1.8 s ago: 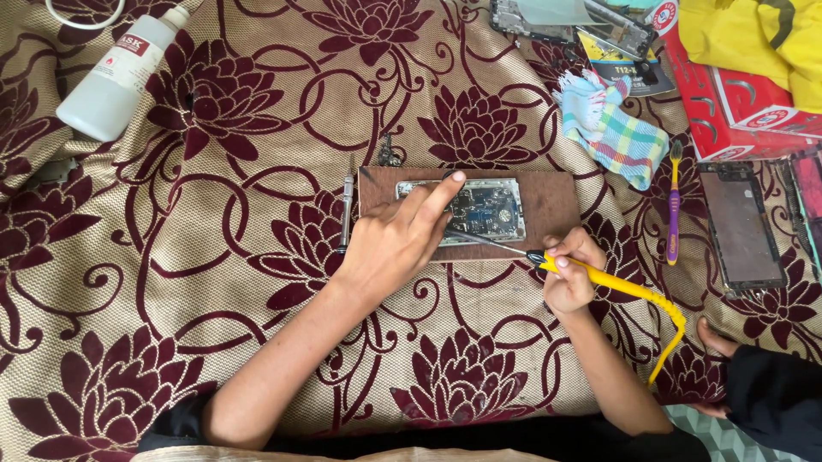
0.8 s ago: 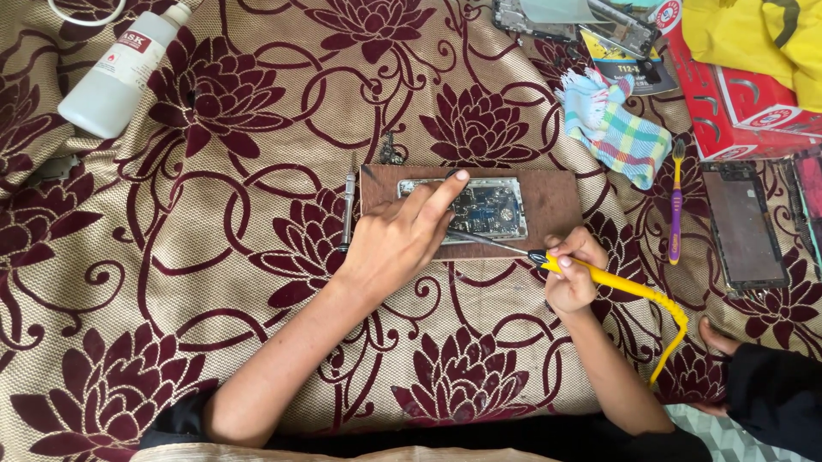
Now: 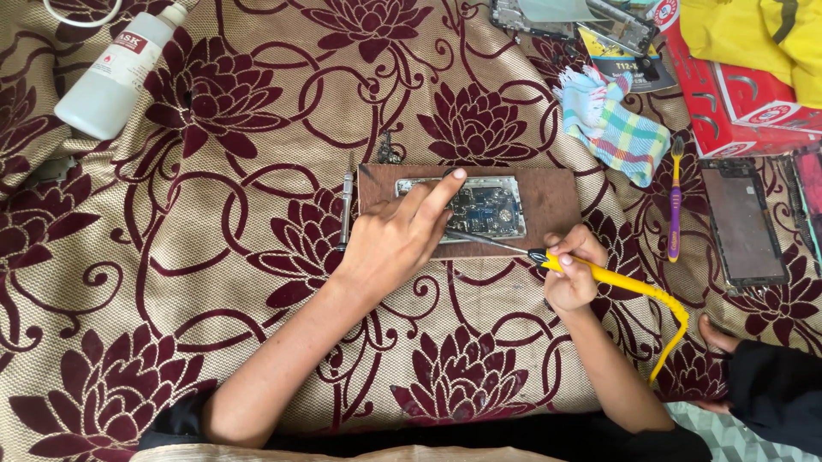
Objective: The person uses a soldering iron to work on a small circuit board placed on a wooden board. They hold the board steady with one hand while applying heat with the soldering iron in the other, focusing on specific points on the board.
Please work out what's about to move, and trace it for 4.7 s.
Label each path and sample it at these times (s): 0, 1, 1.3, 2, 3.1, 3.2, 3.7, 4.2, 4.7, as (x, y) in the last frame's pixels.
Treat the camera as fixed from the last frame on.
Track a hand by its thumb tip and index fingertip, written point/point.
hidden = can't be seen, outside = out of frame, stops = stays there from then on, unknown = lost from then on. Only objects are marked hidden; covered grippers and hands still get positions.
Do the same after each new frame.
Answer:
left hand: (445, 215)/(451, 171) (444, 204)/(440, 171) (444, 209)/(448, 175) (441, 206)/(441, 166) (441, 207)/(436, 170) (441, 206)/(434, 168) (436, 203)/(426, 164) (443, 206)/(444, 167) (447, 211)/(445, 173)
right hand: (570, 255)/(563, 255) (574, 254)/(566, 257) (575, 252)/(567, 257) (569, 255)/(561, 257) (585, 247)/(578, 250) (584, 248)/(577, 251) (586, 247)/(577, 251) (585, 248)/(576, 253) (579, 251)/(573, 256)

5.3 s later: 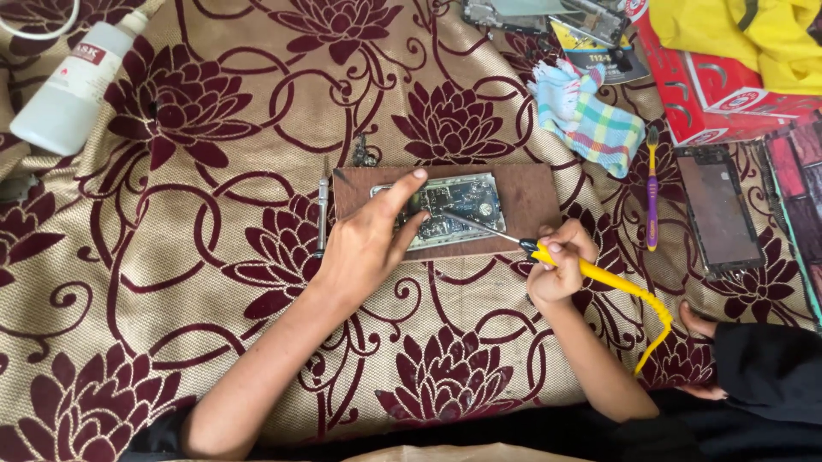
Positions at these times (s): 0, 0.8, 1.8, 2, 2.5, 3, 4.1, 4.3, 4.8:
left hand: (421, 211)/(412, 170) (422, 213)/(417, 173) (424, 213)/(411, 174) (416, 206)/(406, 167) (415, 210)/(393, 166) (416, 210)/(399, 171) (423, 212)/(413, 172) stops

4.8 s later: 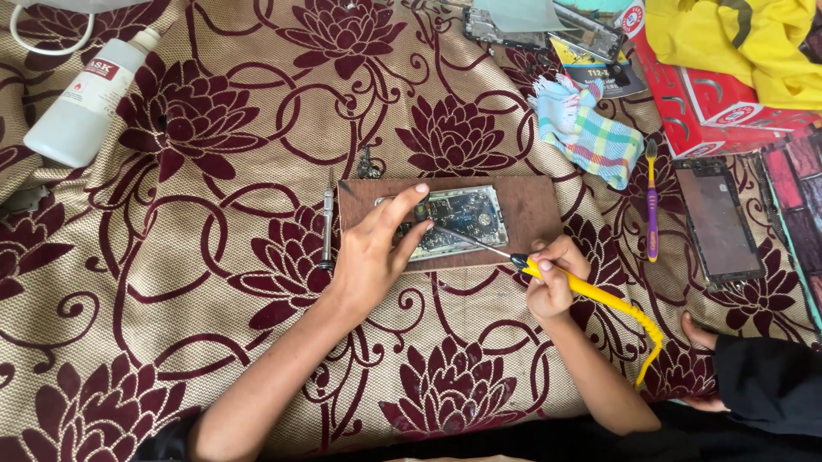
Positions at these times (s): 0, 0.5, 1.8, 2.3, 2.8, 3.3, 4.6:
yellow soldering iron: (533, 268) (534, 270) (530, 265) (525, 271) (520, 280) (517, 275) (512, 272)
right hand: (550, 260)/(543, 262) (549, 263)/(543, 263) (546, 254)/(538, 259) (540, 262)/(533, 267) (533, 273)/(528, 277) (528, 272)/(524, 272) (521, 267)/(520, 272)

